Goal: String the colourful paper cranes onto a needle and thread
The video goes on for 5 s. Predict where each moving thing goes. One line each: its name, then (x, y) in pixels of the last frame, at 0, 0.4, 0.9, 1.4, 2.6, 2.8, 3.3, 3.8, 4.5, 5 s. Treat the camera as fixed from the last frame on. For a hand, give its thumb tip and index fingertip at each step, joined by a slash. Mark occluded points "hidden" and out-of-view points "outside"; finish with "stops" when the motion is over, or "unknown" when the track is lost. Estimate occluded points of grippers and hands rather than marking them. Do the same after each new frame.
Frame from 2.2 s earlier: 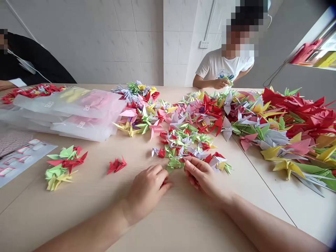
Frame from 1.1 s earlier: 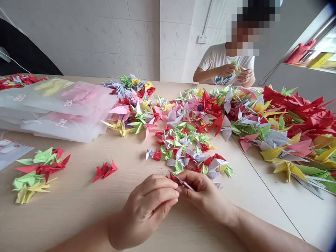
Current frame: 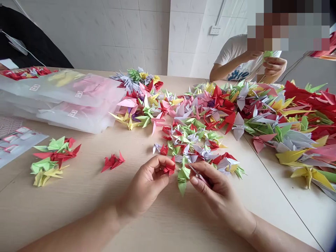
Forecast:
small metal thread snips: (198, 175) (195, 176) (187, 177) (186, 181) stops
small red paper crane: (169, 168) (168, 170) (171, 170) (172, 172) stops
left hand: (174, 173)/(175, 167) (171, 173)/(175, 168) (171, 174)/(176, 168) (172, 174)/(178, 172) (170, 175)/(170, 180) stops
right hand: (191, 178)/(186, 172) (190, 178)/(184, 177) (183, 184)/(191, 191) (184, 186)/(194, 195) (185, 186)/(190, 194) (185, 187)/(190, 194) (184, 187)/(194, 196) stops

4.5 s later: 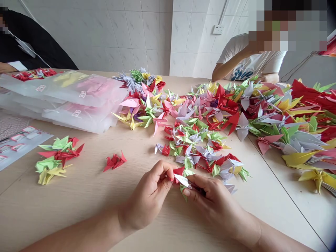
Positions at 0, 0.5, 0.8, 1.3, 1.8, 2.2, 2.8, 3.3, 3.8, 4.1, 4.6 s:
small metal thread snips: (187, 183) (188, 182) (190, 178) (200, 167) (181, 201) (192, 166) (192, 174) (199, 167) (205, 172) (203, 171) (203, 164)
small red paper crane: (177, 174) (177, 172) (175, 171) (136, 136) (137, 137) (138, 138) stops
small red paper crane: hidden hidden hidden hidden hidden hidden (177, 157) (177, 158) (188, 170) (190, 171) (185, 164)
bunch of small green, red and lilac paper cranes: (196, 146) (196, 146) (196, 146) (196, 146) (196, 146) (201, 143) stops
left hand: (173, 176)/(171, 183) (173, 176)/(171, 181) (175, 174)/(173, 175) (144, 144)/(142, 131) (147, 138)/(150, 132) (157, 146)/(157, 137) (171, 165)/(175, 156) (183, 166)/(180, 158) (186, 173)/(192, 173) (191, 178)/(192, 172) (180, 161)/(185, 161)
right hand: (185, 190)/(198, 198) (186, 187)/(197, 197) (187, 184)/(195, 193) (196, 171)/(194, 175) (179, 212)/(185, 217) (193, 173)/(185, 167) (189, 180)/(182, 181) (201, 165)/(190, 171) (193, 171)/(194, 175) (193, 169)/(195, 179) (200, 168)/(196, 176)

